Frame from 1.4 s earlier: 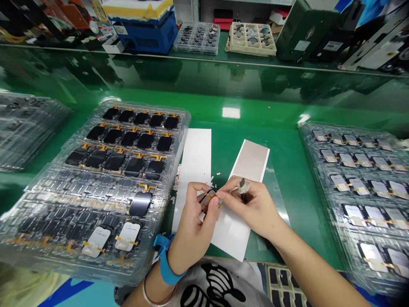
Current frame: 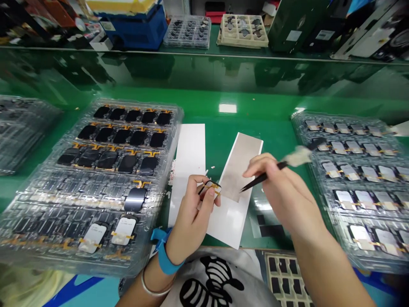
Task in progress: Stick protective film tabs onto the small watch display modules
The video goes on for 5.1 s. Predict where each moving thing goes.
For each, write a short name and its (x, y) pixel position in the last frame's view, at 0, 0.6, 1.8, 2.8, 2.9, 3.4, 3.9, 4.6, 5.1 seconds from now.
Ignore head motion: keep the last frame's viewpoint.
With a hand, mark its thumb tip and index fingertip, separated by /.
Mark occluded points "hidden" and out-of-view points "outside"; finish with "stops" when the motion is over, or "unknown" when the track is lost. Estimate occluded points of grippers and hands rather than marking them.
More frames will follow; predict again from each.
black tweezers with taped handle: (281, 165) (283, 204) (288, 201) (276, 199) (275, 199) (281, 201) (317, 207) (314, 212) (313, 210)
watch display module with orange flex cable: (210, 189) (229, 198) (217, 196) (216, 198) (216, 198) (215, 197) (216, 197) (254, 219) (252, 218)
left hand: (211, 187)/(212, 188) (232, 199)/(235, 198) (225, 191)/(219, 191) (215, 190)/(217, 194) (215, 190)/(217, 195) (218, 189)/(213, 194) (219, 188)/(216, 192) (260, 219)/(262, 222) (261, 218)/(261, 222)
right hand: (263, 164)/(242, 179) (256, 197)/(255, 200) (264, 193)/(271, 196) (250, 195)/(257, 196) (250, 195)/(257, 196) (257, 196)/(265, 196) (281, 196)/(291, 197) (284, 215)/(289, 213) (286, 209)/(291, 211)

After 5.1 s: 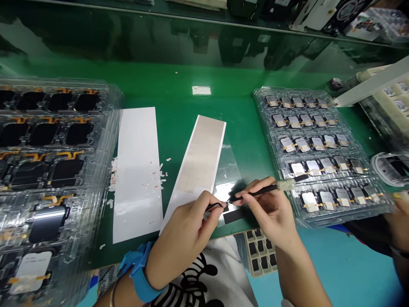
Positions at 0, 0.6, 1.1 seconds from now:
black tweezers with taped handle: (268, 188) (282, 250) (238, 211)
watch display module with orange flex cable: (213, 208) (182, 206) (170, 193)
left hand: (221, 207)/(223, 209) (188, 205)/(203, 181) (177, 195)/(183, 161)
right hand: (245, 193)/(250, 193) (226, 228)/(249, 241) (198, 200)/(207, 203)

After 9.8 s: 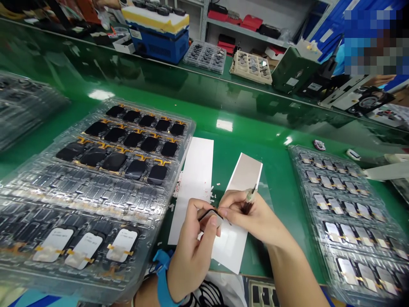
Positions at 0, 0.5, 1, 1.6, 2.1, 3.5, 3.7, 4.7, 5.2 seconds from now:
black tweezers with taped handle: (249, 200) (248, 208) (247, 210) (272, 178) (277, 221) (274, 221) (276, 220) (275, 226) (276, 226)
watch display module with orange flex cable: (210, 219) (212, 216) (210, 218) (214, 221) (246, 257) (230, 221) (228, 221) (226, 225) (226, 224)
clear film sheet with black tabs: (267, 224) (267, 224) (267, 224) (267, 224) (267, 224) (254, 196) (255, 197) (257, 202) (258, 201)
left hand: (212, 213)/(211, 216) (209, 212)/(210, 214) (213, 213)/(209, 213) (215, 217)/(215, 218) (244, 256)/(249, 255) (230, 226)/(238, 218) (228, 225)/(235, 220) (227, 229)/(230, 226) (227, 228)/(231, 225)
right hand: (216, 214)/(221, 220) (213, 213)/(218, 217) (216, 212)/(219, 218) (258, 182)/(246, 197) (254, 215)/(255, 217) (252, 217)/(253, 219) (255, 215)/(255, 216) (254, 223)/(255, 226) (251, 222)/(250, 221)

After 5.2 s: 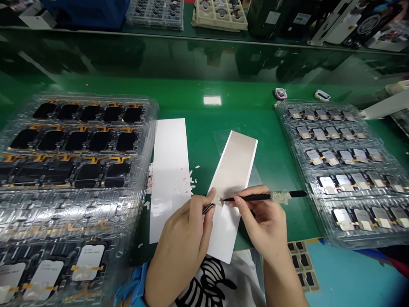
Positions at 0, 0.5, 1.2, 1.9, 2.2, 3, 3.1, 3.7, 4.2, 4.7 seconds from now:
black tweezers with taped handle: (263, 197) (263, 197) (260, 195) (294, 204) (280, 209) (272, 207) (271, 205) (271, 207) (271, 208) (268, 205)
watch display module with orange flex cable: (208, 208) (209, 208) (212, 204) (200, 207) (204, 212) stops
clear film sheet with black tabs: (240, 175) (240, 175) (245, 178) (250, 184) stops
small beige film tab: (218, 200) (219, 201) (222, 204) (231, 203) (211, 219) (209, 216) (209, 216) (209, 215) (209, 215) (213, 217)
left hand: (211, 212)/(214, 207) (211, 211)/(214, 207) (216, 207)/(221, 203) (205, 202)/(207, 203) (202, 202)/(210, 204) (208, 202)/(212, 207) (208, 202)/(211, 208) (207, 201)/(211, 208) (206, 202)/(208, 206) (212, 205)/(211, 209)
right hand: (236, 199)/(235, 199) (238, 197)/(235, 202) (237, 198)/(236, 202) (263, 203)/(271, 204) (247, 209)/(254, 211) (240, 209)/(247, 211) (239, 207)/(247, 210) (239, 207)/(246, 211) (239, 209)/(246, 210) (244, 207)/(252, 207)

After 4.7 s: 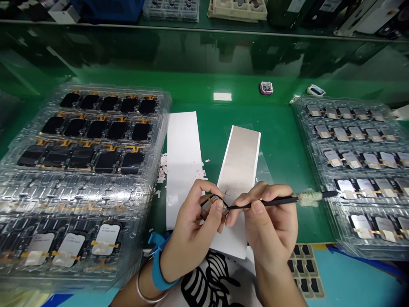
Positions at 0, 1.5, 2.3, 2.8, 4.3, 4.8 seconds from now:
black tweezers with taped handle: (282, 201) (312, 200) (338, 222) (337, 220) (326, 210) (372, 239)
watch display module with orange flex cable: (213, 203) (222, 201) (228, 218) (228, 214) (262, 224) (250, 214)
small beige film tab: (223, 209) (228, 202) (232, 221) (235, 216) hidden hidden
left hand: (222, 198)/(221, 202) (224, 197)/(224, 203) (220, 205)/(234, 210) (228, 225)/(238, 208) (262, 230)/(267, 229) (251, 215)/(260, 215)
right hand: (255, 202)/(265, 202) (281, 199)/(290, 197) (288, 201)/(300, 204) (289, 201)/(300, 203) (292, 212)/(299, 211) (316, 220)/(340, 227)

